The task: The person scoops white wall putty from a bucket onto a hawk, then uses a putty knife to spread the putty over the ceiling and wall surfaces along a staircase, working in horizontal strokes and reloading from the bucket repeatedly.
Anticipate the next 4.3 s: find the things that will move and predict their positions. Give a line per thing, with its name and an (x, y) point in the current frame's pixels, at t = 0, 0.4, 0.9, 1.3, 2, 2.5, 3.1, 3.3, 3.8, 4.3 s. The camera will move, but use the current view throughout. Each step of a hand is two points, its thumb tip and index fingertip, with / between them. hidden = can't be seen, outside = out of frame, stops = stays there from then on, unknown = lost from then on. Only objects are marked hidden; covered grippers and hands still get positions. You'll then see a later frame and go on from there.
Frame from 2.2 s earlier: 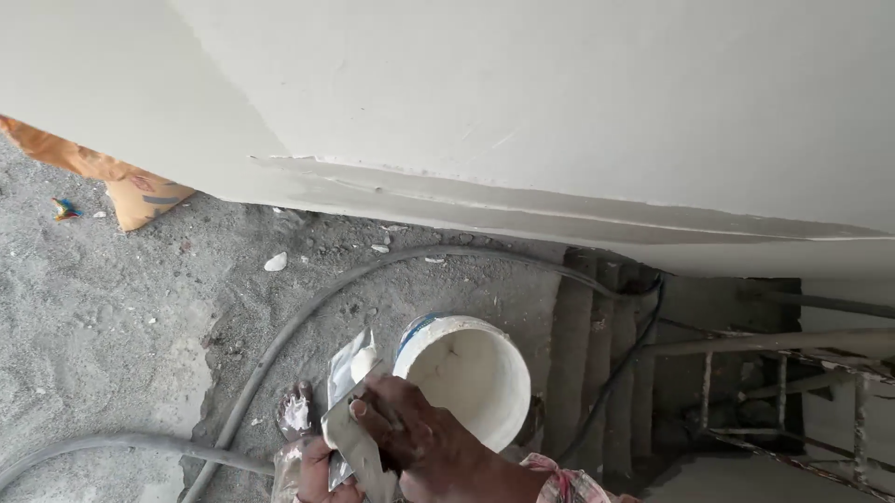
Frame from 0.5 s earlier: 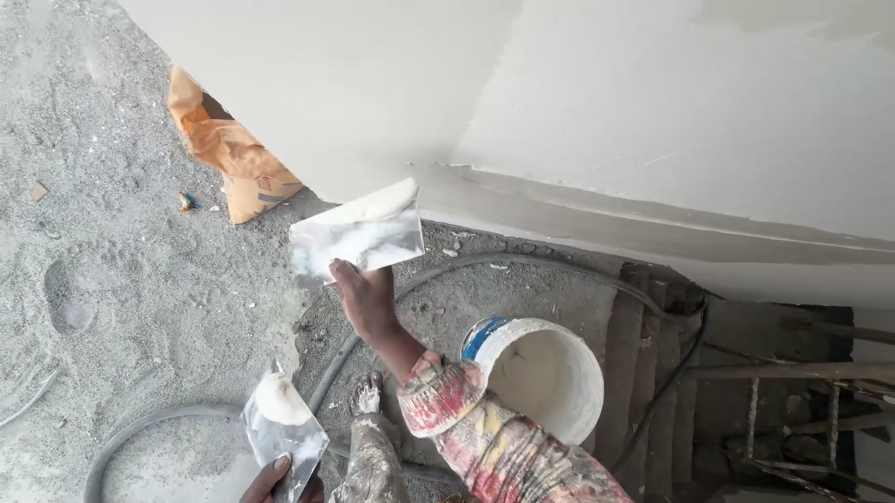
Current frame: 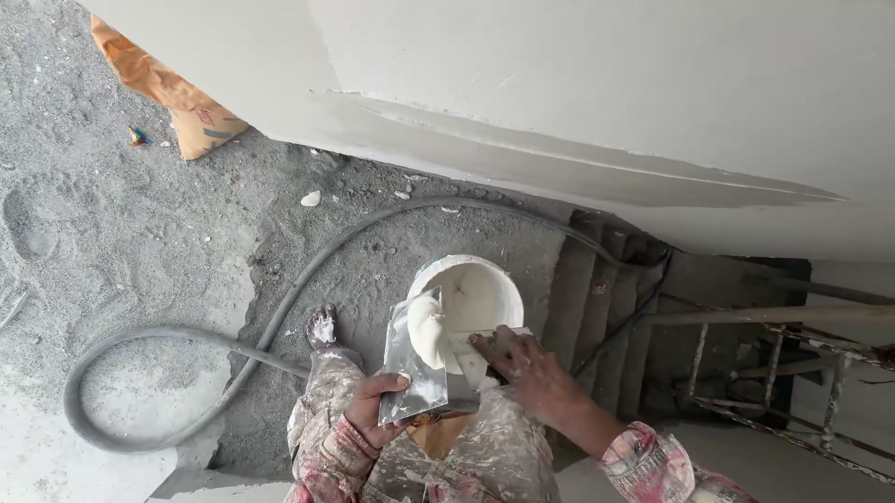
rectangular metal putty blade (hawk): (414, 361) (446, 357) (417, 414) (521, 400) (467, 363) (301, 379) (387, 353) (437, 330) (613, 498) (617, 425)
rectangular metal putty knife: (485, 356) (475, 389) (513, 355) (560, 383) (549, 359) (467, 296) (479, 344) (523, 377) outside (651, 439)
left hand: (403, 380)/(415, 374) (462, 421)/(464, 388) (415, 460)/(422, 460) (505, 421)/(500, 425) (460, 396)/(473, 399) (309, 402)/(319, 395) (379, 378)/(375, 383) (416, 355)/(421, 351) outside/(614, 500) (590, 459)/(602, 454)
right hand: (505, 385)/(478, 341) (504, 407)/(507, 377) (523, 361)/(555, 331) (578, 388)/(554, 379) (571, 375)/(548, 353) (480, 299)/(473, 292) (494, 336)/(475, 336) (536, 403)/(498, 396) outside (636, 469)/(649, 438)

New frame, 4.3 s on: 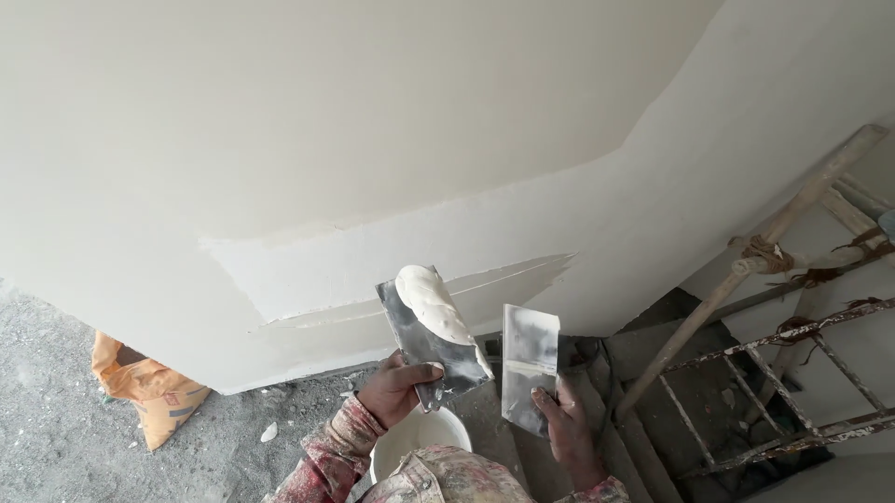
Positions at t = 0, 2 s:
rectangular metal putty blade (hawk): (434, 335) outside
rectangular metal putty knife: (529, 367) (261, 323)
left hand: (434, 364)/(441, 358) outside
right hand: (535, 395)/(528, 368) (249, 341)/(269, 330)

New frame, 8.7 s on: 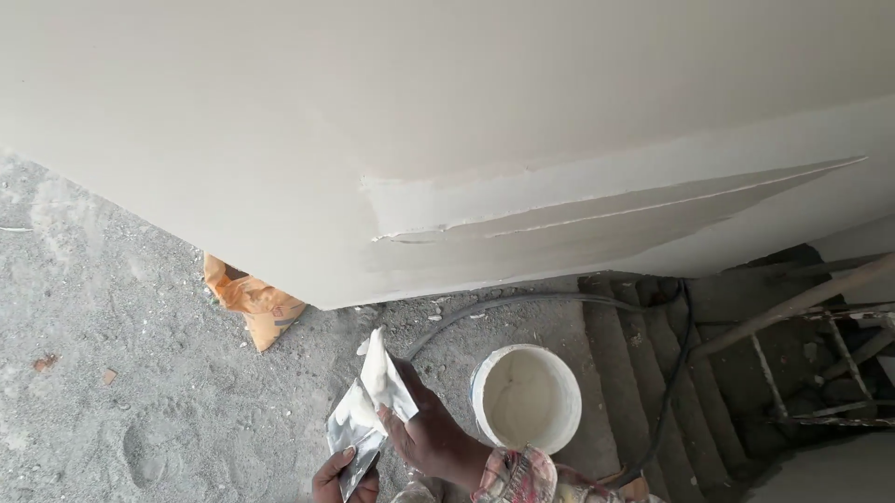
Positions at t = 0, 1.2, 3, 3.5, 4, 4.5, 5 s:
rectangular metal putty blade (hawk): (355, 433) (431, 376) hidden hidden hidden (536, 258) (643, 222)
rectangular metal putty knife: (387, 380) (692, 243) (503, 351) (497, 298) (508, 313) (655, 247) (711, 216)
left hand: (347, 454)/(360, 434) (420, 412)/(426, 374) unknown
right hand: (381, 407)/(382, 357) (681, 260)/(682, 255) (515, 374)/(500, 337) (506, 305)/(499, 303) (527, 310)/(507, 311) (658, 291)/(630, 262) (685, 258)/(739, 225)

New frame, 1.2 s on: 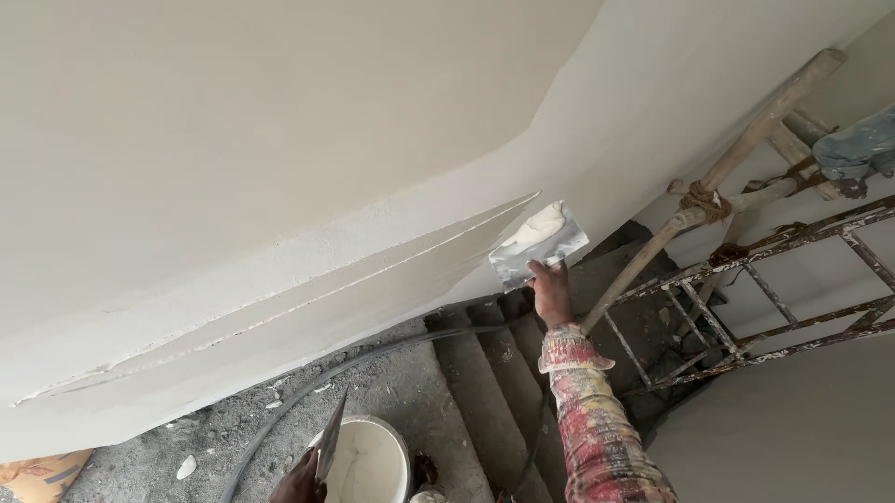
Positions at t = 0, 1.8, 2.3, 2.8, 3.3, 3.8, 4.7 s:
rectangular metal putty blade (hawk): (331, 436) hidden hidden hidden (390, 298) (441, 259) (388, 277)
rectangular metal putty knife: (538, 245) (381, 398) (400, 328) (407, 343) (468, 273) (487, 244) (423, 284)
right hand: (532, 263)/(534, 256) (396, 418)/(377, 383) (410, 333)/(404, 333) (424, 336)/(407, 341) (478, 316)/(446, 295) (481, 285)/(503, 252) (442, 279)/(430, 268)

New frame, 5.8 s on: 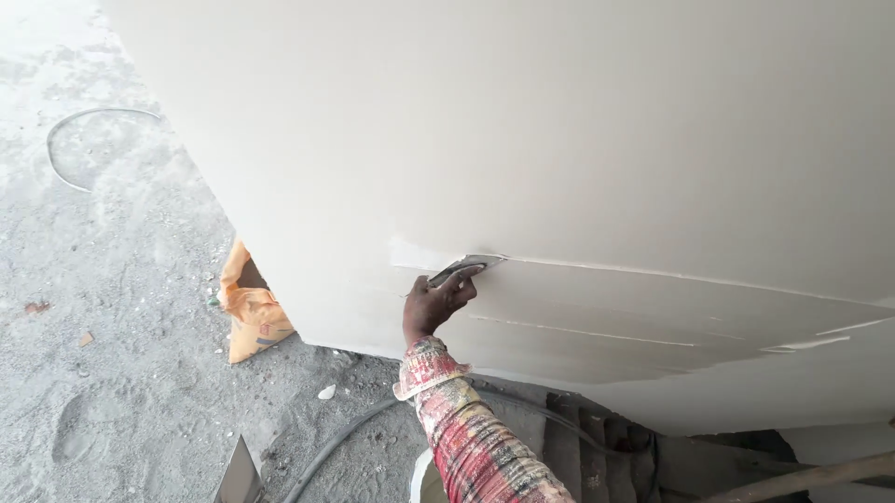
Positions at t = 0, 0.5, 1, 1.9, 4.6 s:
rectangular metal putty knife: (461, 270) (346, 267) (492, 448) (515, 418) (471, 290)
right hand: (425, 278)/(480, 265) (324, 287)/(345, 276) (520, 478)/(501, 430) (526, 417)/(539, 399) (458, 287)/(468, 285)

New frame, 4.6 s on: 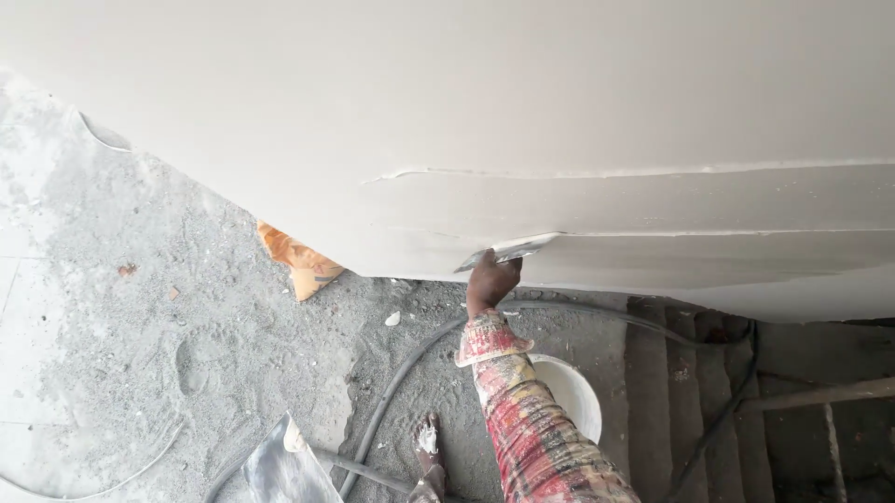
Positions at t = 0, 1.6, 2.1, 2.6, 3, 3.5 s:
rectangular metal putty blade (hawk): hidden hidden hidden (337, 343) (485, 330) (566, 337)
rectangular metal putty knife: (506, 251) outside (626, 180) (409, 151) (518, 337) (621, 387)
right hand: (492, 250)/(503, 245) outside (595, 188)/(637, 172) (399, 154)/(399, 153) (533, 358)/(516, 306) (640, 405)/(652, 378)

